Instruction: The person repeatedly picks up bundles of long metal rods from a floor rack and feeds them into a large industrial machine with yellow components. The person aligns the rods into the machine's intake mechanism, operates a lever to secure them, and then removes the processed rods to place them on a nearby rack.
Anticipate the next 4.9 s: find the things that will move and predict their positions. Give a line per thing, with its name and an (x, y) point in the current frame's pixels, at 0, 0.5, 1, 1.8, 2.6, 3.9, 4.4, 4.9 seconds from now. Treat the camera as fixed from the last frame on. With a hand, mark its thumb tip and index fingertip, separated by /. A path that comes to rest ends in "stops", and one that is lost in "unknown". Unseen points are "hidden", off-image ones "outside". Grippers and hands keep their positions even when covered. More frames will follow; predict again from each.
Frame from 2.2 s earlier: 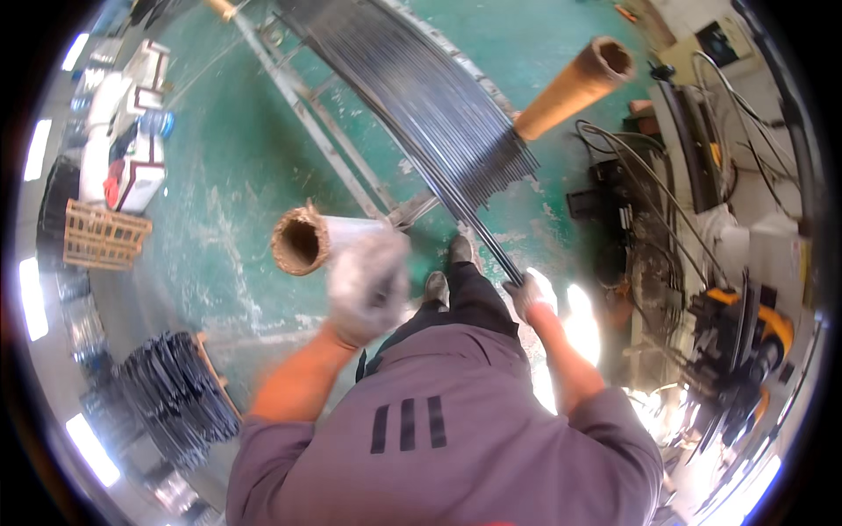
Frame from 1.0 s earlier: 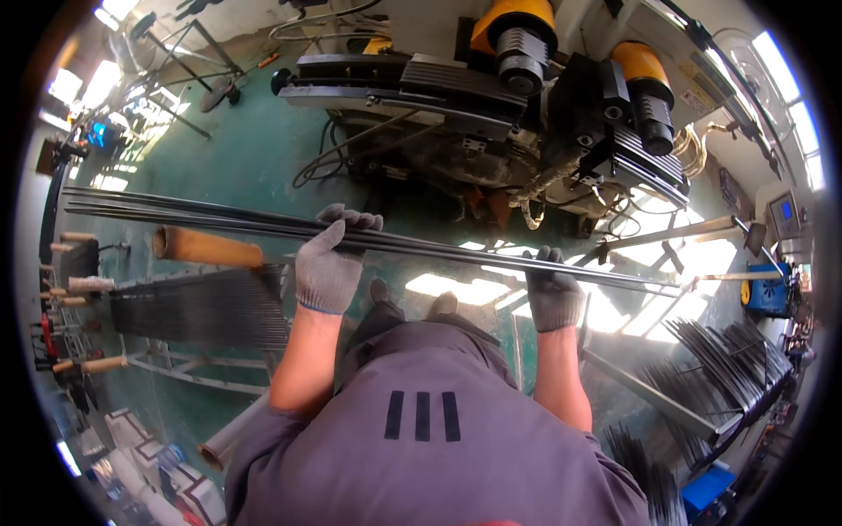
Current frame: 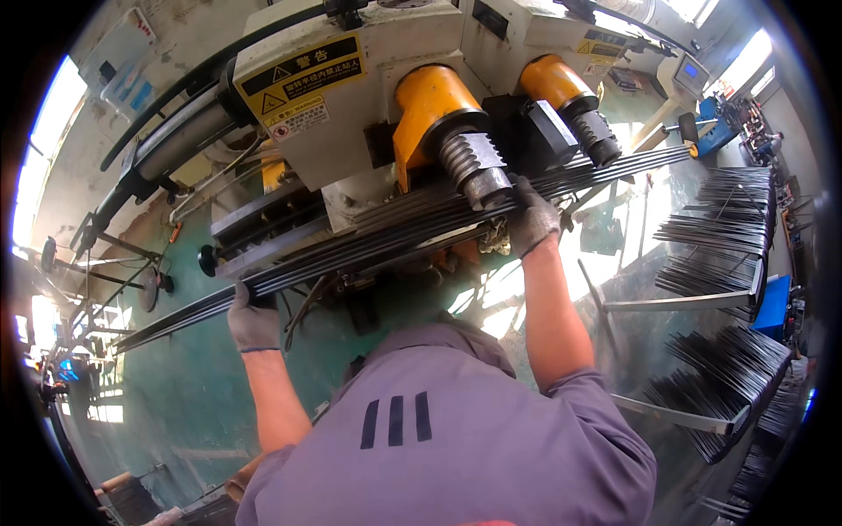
bundle of long dark metal rods: (418, 224) (421, 224) (426, 226) (409, 230) (401, 215) (454, 287) (454, 287) (472, 172)
left hand: (236, 282)/(244, 270) (230, 274)/(239, 260) (285, 252)/(297, 238) (275, 255)/(288, 241) (166, 338)/(173, 321) (309, 320)/(319, 311) (324, 271)/(332, 263) (263, 264)/(273, 246)
right hand: (521, 179)/(515, 175) (511, 165)/(501, 165) (511, 168)/(500, 170) (530, 235)/(520, 240) (532, 296)/(531, 302) (512, 281)/(515, 286) (514, 276)/(515, 282) (557, 192)/(561, 188)

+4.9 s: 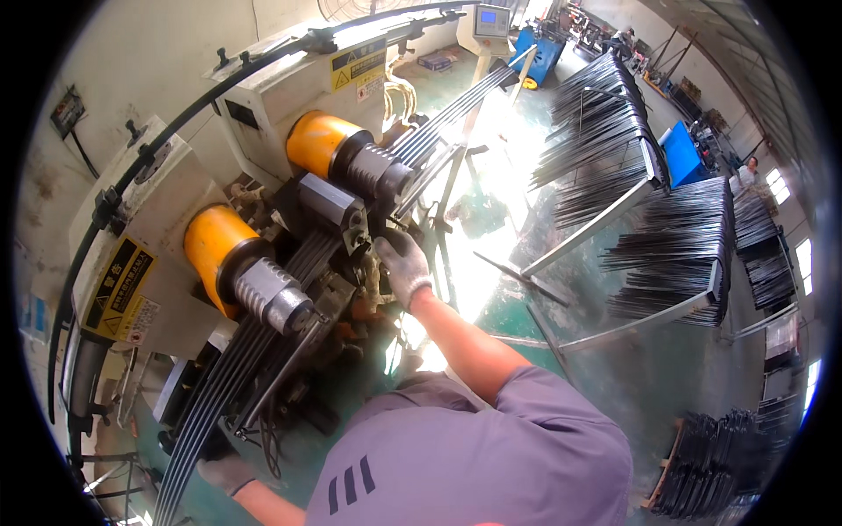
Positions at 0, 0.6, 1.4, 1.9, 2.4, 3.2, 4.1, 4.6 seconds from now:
bundle of long dark metal rods: (313, 255) (303, 258) (297, 268) (294, 263) (302, 280) (308, 261) (310, 265) (319, 271)
left hand: (195, 445)/(193, 425) (152, 466)/(149, 448) unknown
right hand: (379, 242)/(385, 232) (368, 209)/(361, 211) (336, 195)/(333, 188) (332, 200)/(335, 191) (337, 215)/(328, 203) (346, 213)/(339, 194) (349, 216)/(343, 218) (337, 233)/(332, 222)

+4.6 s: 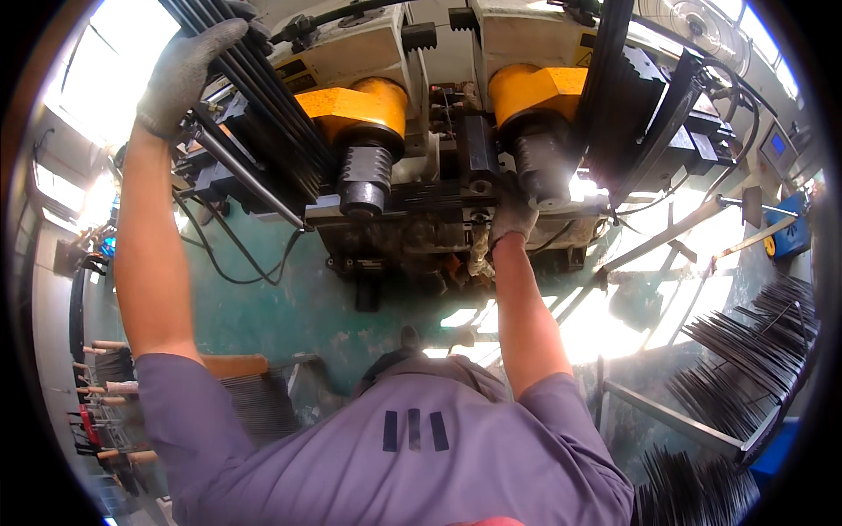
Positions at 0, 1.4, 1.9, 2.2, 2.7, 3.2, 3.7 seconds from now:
bundle of long dark metal rods: (434, 197) (763, 436) (787, 373) (793, 383) hidden hidden hidden
left hand: (238, 26)/(252, 17) (588, 402)/(587, 400) (617, 410)/(613, 406) (576, 431)/(571, 425) (441, 478)/(441, 471) (374, 515)/(376, 509) (317, 525)/(323, 522)
right hand: (494, 188)/(501, 176) (758, 435)/(766, 435) (784, 393)/(793, 393) (734, 391)/(742, 389) (569, 373)/(572, 361) (356, 443)/(343, 428) (317, 432)/(310, 426)

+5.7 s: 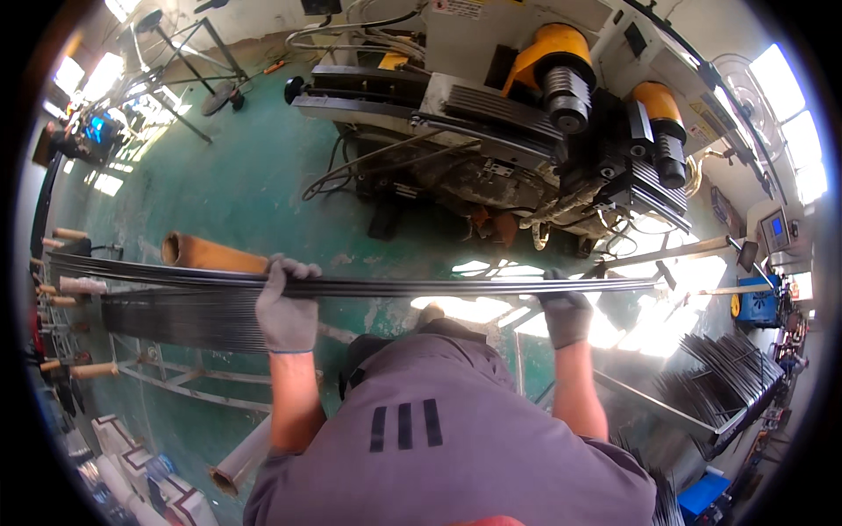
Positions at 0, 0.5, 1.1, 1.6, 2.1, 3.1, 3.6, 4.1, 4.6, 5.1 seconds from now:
bundle of long dark metal rods: (388, 287) (441, 193) (489, 164) (486, 162) (469, 164) (425, 99) (438, 105) (506, 142) stops
left hand: (274, 270)/(279, 260) (254, 102)/(267, 91) (370, 88)/(385, 86) (338, 83)/(352, 80) (329, 83)/(343, 80) (213, 105)/(228, 98) (214, 98)/(226, 93) (237, 144)/(255, 148) (397, 165)/(398, 165) (381, 134)/(398, 136)
right hand: (566, 290)/(560, 276) (611, 224)/(607, 219) (580, 148)/(579, 145) (592, 149)/(581, 153) (590, 186)/(574, 185) (521, 292)/(522, 293) (497, 292)/(504, 286) (506, 266)/(504, 268) (547, 251)/(541, 258) (567, 235)/(563, 235)

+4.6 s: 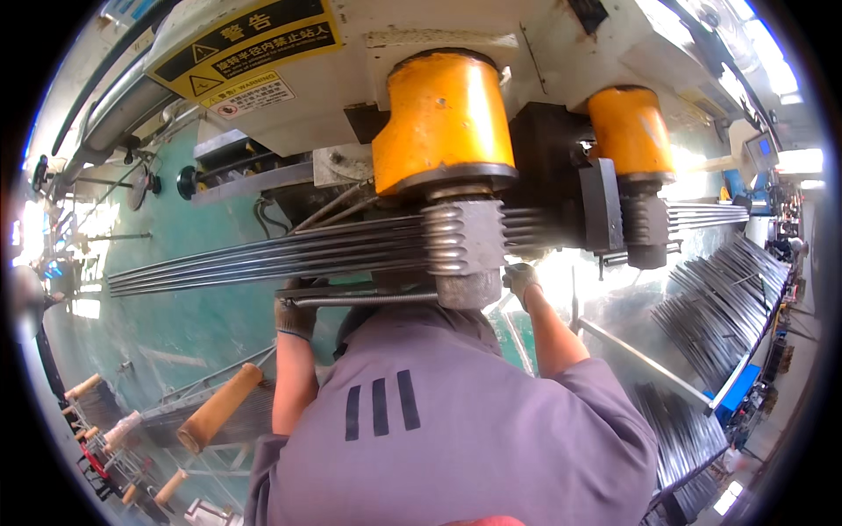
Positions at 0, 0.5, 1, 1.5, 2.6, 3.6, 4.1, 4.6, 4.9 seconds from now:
bundle of long dark metal rods: (418, 241) (418, 241) (510, 201) (523, 218) (542, 251) (548, 253) (546, 261) (526, 246) (539, 255)
left hand: (314, 277)/(316, 268) (281, 257)/(299, 246) (223, 269)/(247, 245) (126, 281)/(142, 235) unknown
right hand: (508, 266)/(504, 272) (522, 274)/(520, 268) (583, 231)/(579, 214) (598, 215)/(579, 197) (611, 186)/(604, 171) (597, 184)/(601, 169) (614, 185)/(605, 166) (575, 182)/(560, 181) (568, 190)/(558, 183)

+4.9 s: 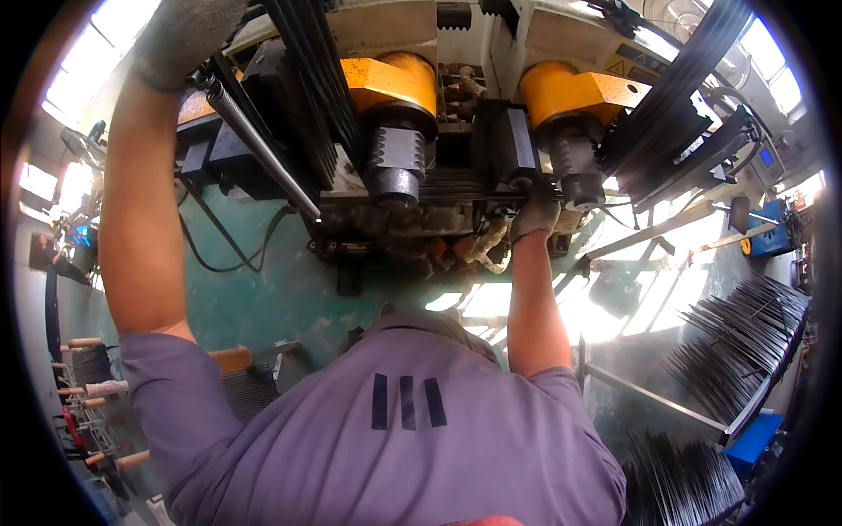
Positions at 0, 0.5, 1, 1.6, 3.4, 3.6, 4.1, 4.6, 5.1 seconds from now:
bundle of long dark metal rods: (460, 187) (471, 187) (493, 216) (695, 456) hidden hidden hidden hidden hidden
bundle of long dark metal rods: hidden hidden hidden hidden hidden hidden (247, 418) (246, 428) (273, 429)
left hand: outside outside (152, 48)/(193, 14) (507, 359)/(520, 353) (236, 514)/(233, 513) (237, 511)/(233, 510) (242, 525)/(237, 522) (239, 522)/(232, 518) (294, 460)/(301, 453)
right hand: (529, 182)/(519, 176) (521, 184)/(516, 172) (517, 201)/(517, 190) (713, 427)/(711, 431) (338, 418)/(324, 405) (312, 422)/(298, 411) (295, 406)/(293, 401) (306, 429)/(310, 421) (424, 432)/(435, 424)

